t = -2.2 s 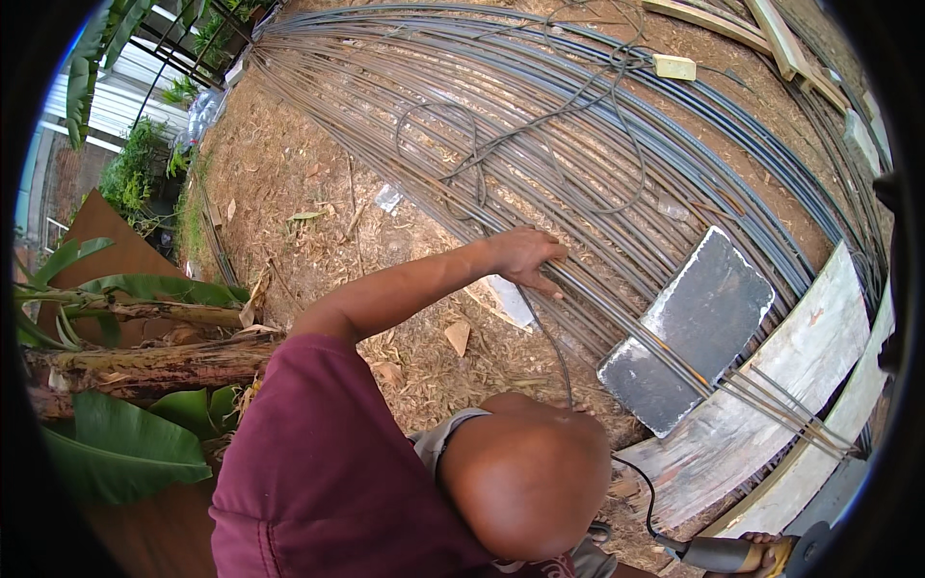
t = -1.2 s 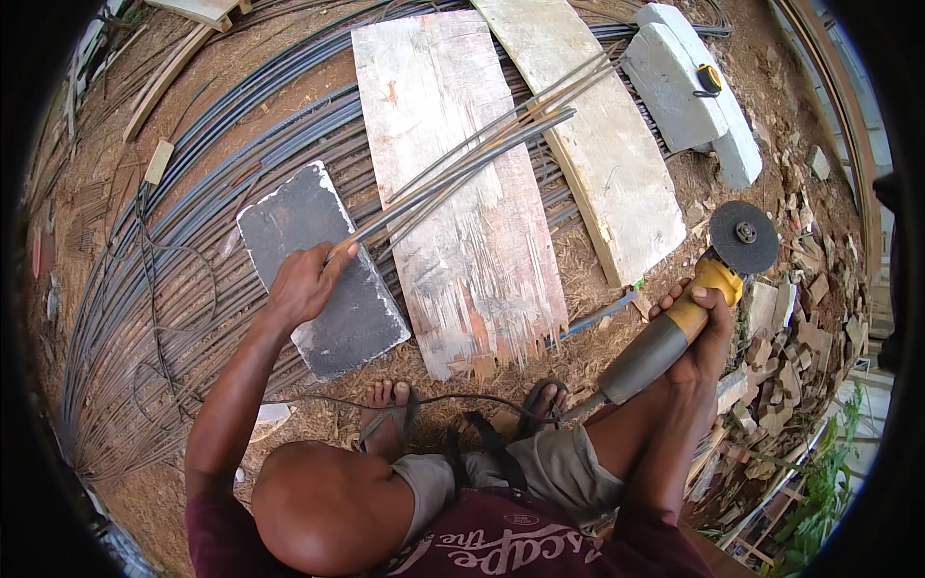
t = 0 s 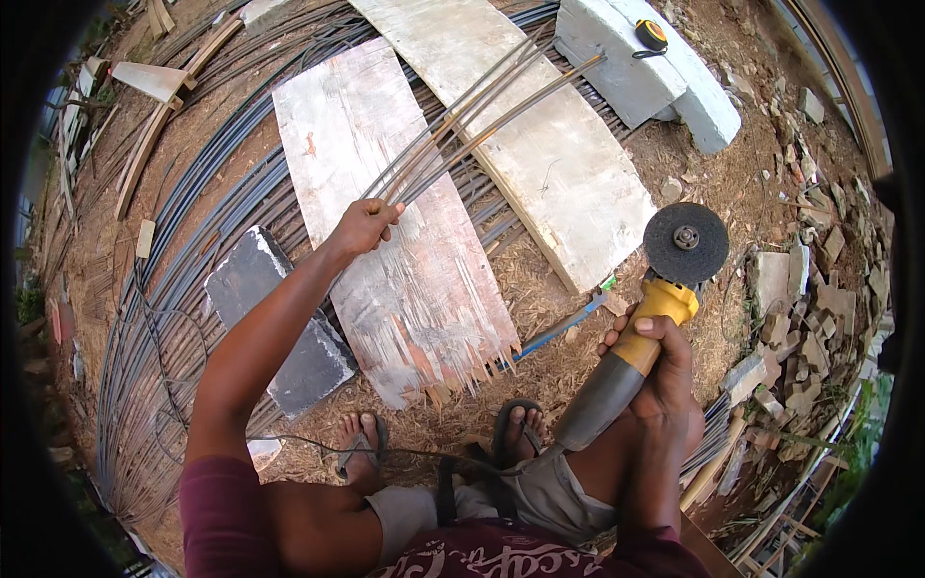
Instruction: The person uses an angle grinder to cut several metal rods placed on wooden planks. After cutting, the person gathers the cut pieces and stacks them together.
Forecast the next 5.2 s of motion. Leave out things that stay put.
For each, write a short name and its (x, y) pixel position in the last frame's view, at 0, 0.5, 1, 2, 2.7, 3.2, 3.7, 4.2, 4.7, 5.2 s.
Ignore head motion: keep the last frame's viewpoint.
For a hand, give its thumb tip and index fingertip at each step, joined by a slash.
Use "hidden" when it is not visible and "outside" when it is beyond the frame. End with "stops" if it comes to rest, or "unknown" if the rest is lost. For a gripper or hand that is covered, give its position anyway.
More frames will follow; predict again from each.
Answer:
yellow and black angle grinder: (646, 329) (608, 295) (519, 318) (437, 281) (441, 287) (404, 313) (401, 316) (403, 314) stops
bunch of long steel rods: (296, 282) (285, 346) (285, 346) (285, 346) (285, 346) (292, 347) stops
left hand: (400, 205)/(392, 227) (425, 252)/(420, 243) (486, 446)/(483, 365) (422, 382)/(405, 351) (363, 369)/(351, 359) (267, 367)/(266, 362) stops
right hand: (646, 323)/(631, 309) (604, 284)/(593, 275) (504, 313)/(507, 276) (434, 264)/(441, 266) (422, 292)/(431, 277) (395, 333)/(396, 310) (392, 335)/(393, 312) (394, 332)/(395, 310) stops

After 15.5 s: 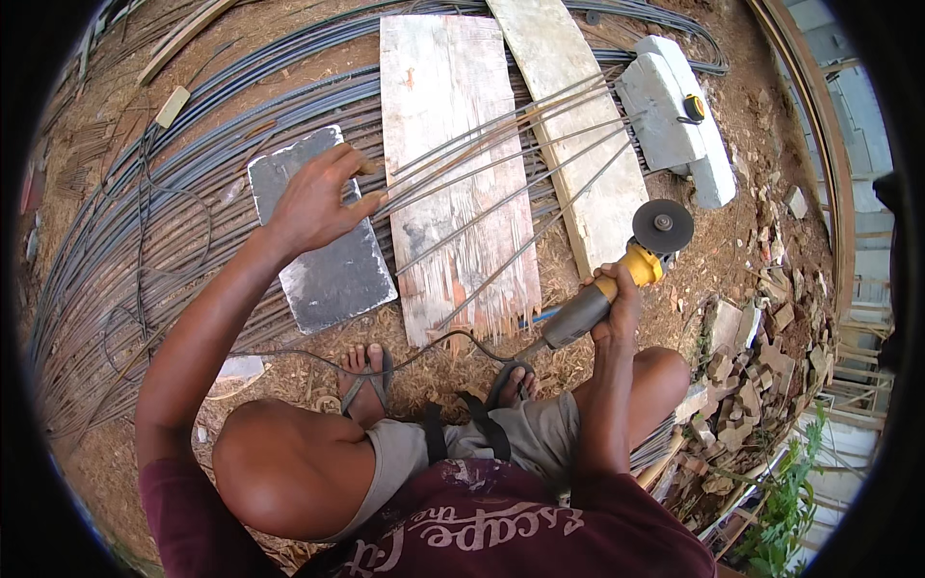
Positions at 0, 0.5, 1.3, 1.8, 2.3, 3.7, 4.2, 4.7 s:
yellow and black angle grinder: (610, 286) (637, 310) (631, 320) (625, 315) (620, 315) (612, 309) stops
bunch of short gray steel rods: (517, 197) (517, 197) (527, 186) (524, 161) (515, 156) (507, 158) stops
left hand: (374, 205)/(362, 173) (517, 219)/(487, 161) (514, 203)/(497, 189) (515, 175)/(500, 167) (502, 168)/(493, 163) (482, 148)/(483, 138) (456, 148)/(450, 137) (458, 149)/(452, 139)
right hand: (611, 264)/(604, 267) (634, 295)/(627, 297) (626, 308)/(621, 310) (619, 304)/(612, 306) (613, 305)/(608, 307) (603, 301)/(598, 302) stops

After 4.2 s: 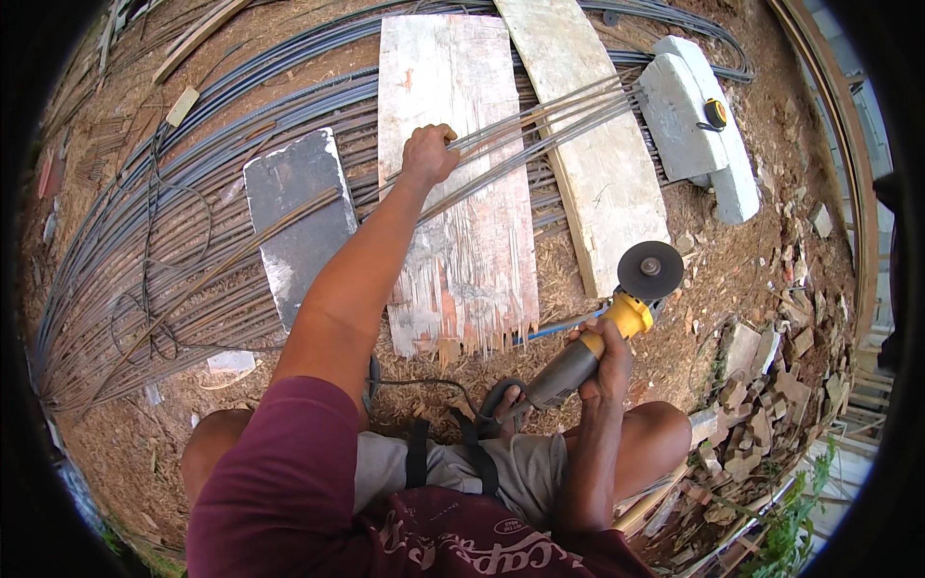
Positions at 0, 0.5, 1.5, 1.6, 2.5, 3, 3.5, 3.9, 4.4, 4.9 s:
yellow and black angle grinder: (604, 332) (604, 332) (602, 332) (603, 333) (603, 332) (602, 329) (600, 321) (622, 309) (629, 309) (623, 329)
bunch of long steel rods: (240, 250) (240, 250) (240, 250) (240, 250) (240, 250) (240, 250) (240, 250) (240, 250) (208, 287) (365, 194)
bunch of short gray steel rods: (509, 165) (509, 165) (509, 165) (509, 165) (497, 149) (494, 152) (510, 148) stops
left hand: (456, 152)/(451, 140) (459, 154)/(453, 143) (471, 165)/(465, 153) (480, 172)/(472, 160) (471, 171)/(469, 162) (491, 199)/(479, 186) (459, 126)/(442, 109) (249, 242)/(231, 226) (243, 265)/(229, 278) (540, 159)/(502, 172)
right hand: (597, 321)/(591, 322) (595, 321)/(591, 322) (594, 319)/(588, 320) (595, 319)/(588, 320) (594, 319)/(586, 319) (593, 318)/(587, 319) (593, 309)/(589, 310) (617, 299)/(613, 300) (626, 292)/(620, 296) (617, 318)/(614, 319)

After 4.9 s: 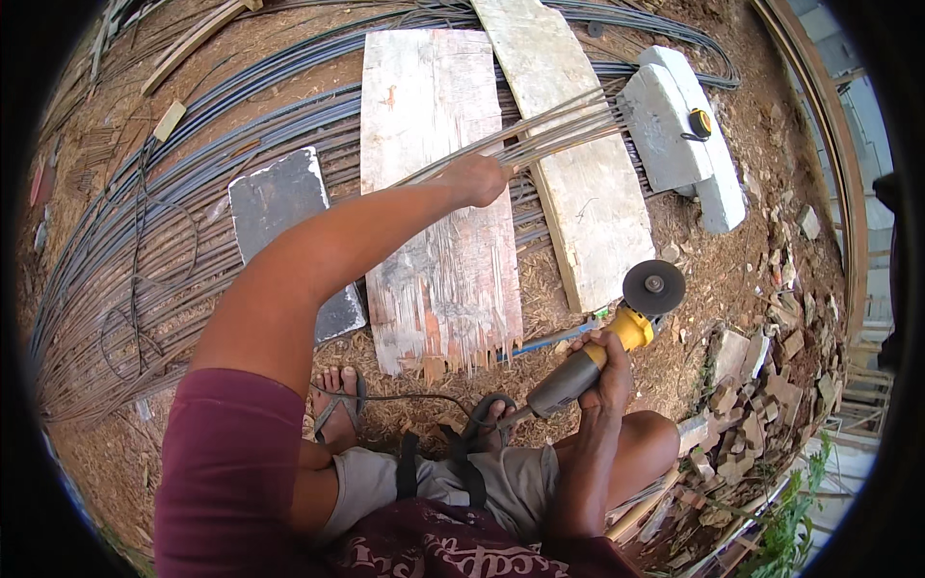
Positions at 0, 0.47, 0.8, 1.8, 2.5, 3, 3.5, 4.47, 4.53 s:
yellow and black angle grinder: (607, 344) (606, 361) (601, 359) (557, 327) (444, 298) (424, 291) (426, 292) (429, 298) (431, 298)
bunch of long steel rods: (347, 214) (348, 266) (357, 253) (234, 326) (213, 333) (222, 332) (227, 329) stops
left hand: (521, 177)/(484, 189) (457, 209)/(425, 236) (493, 193)/(452, 216) (302, 255)/(275, 234) (237, 336)/(226, 337) (260, 326)/(247, 317) (266, 319)/(252, 319) stops
right hand: (600, 334)/(598, 335) (598, 354)/(593, 354) (591, 352)/(588, 351) (545, 326)/(544, 325) (430, 319)/(437, 295) (411, 309)/(418, 286) (411, 313)/(420, 290) stops

